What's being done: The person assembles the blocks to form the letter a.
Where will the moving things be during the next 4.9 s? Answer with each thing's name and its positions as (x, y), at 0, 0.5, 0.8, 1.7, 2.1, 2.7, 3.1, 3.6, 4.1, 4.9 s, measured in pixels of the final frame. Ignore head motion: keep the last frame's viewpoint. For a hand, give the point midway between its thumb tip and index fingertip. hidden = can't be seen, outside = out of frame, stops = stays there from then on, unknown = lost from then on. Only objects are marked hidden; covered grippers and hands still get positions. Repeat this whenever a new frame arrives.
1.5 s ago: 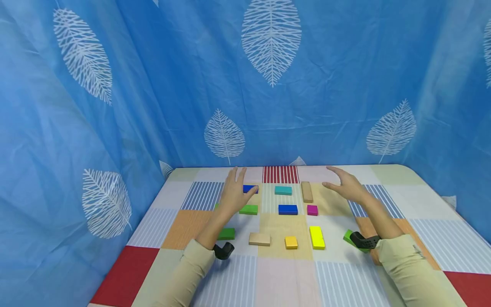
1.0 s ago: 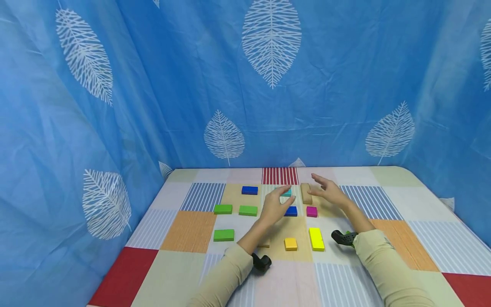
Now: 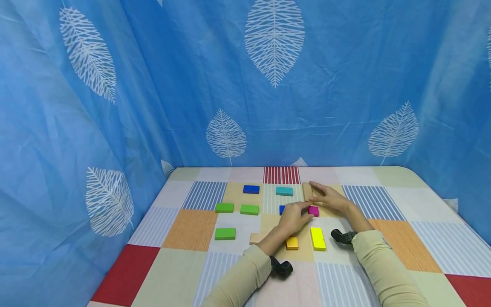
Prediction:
plain wooden block: (308, 192) (307, 192) (307, 192) (309, 196) (311, 200) stops
right hand: (312, 190) (311, 190) (311, 189) (311, 193) (314, 198) (317, 201) (316, 201) stops

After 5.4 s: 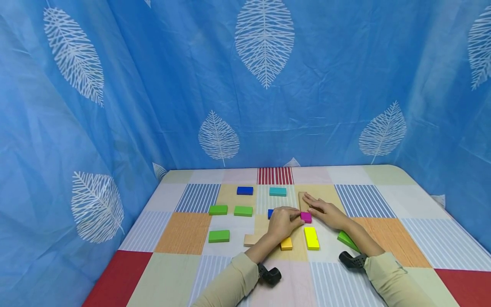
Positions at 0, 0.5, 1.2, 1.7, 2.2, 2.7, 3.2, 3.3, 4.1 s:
left hand: (305, 216) (305, 217) (305, 217) (305, 217) (305, 216) (313, 232) (313, 236) (312, 235) (308, 231)

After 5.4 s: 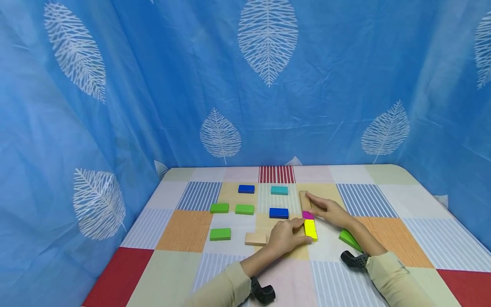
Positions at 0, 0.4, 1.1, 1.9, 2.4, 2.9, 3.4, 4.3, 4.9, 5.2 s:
teal rectangular block: (279, 190) (279, 190) (279, 190) (279, 190) (279, 190) (279, 190) (279, 190) (279, 190) (283, 187) (291, 192)
left hand: (311, 230) (311, 230) (310, 229) (311, 231) (311, 232) (312, 234) (312, 234) (281, 179) (284, 188) (291, 192)
right hand: (310, 202) (310, 202) (309, 206) (308, 212) (309, 214) stops

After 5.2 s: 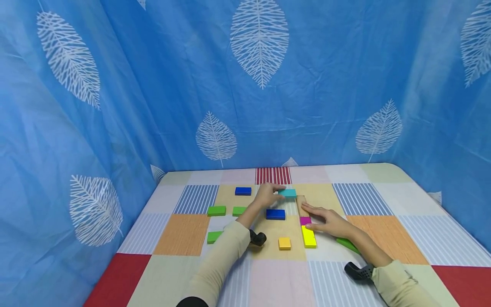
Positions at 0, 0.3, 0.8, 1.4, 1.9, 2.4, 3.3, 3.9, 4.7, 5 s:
blue rectangular block: (243, 191) (243, 191) (243, 191) (243, 191) (243, 191) (242, 191) (259, 191) (268, 198) stops
left hand: (288, 193) (288, 193) (288, 195) (288, 194) (258, 178) (244, 187) (259, 191) (269, 198) stops

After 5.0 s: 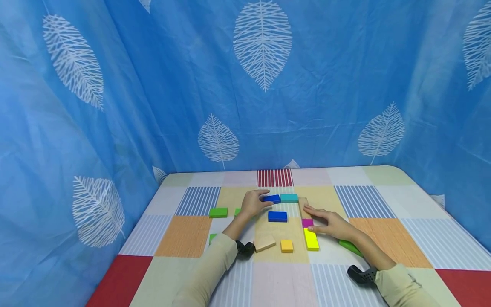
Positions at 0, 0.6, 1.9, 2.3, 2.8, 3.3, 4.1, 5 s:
blue rectangular block: (278, 217) (278, 216) (293, 223) stops
left hand: (274, 197) (280, 213) (295, 225) (295, 225) (295, 224) (295, 224) (263, 205) (243, 212)

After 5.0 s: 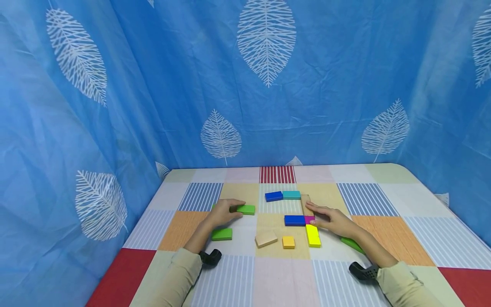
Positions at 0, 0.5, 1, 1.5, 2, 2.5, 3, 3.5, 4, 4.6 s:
green rectangular block: (245, 209) (253, 210) (271, 219) (275, 221) stops
left hand: (245, 209) (252, 210) (271, 218) (274, 221) (275, 222) (275, 223) (271, 221) (266, 238) (269, 247) (272, 247)

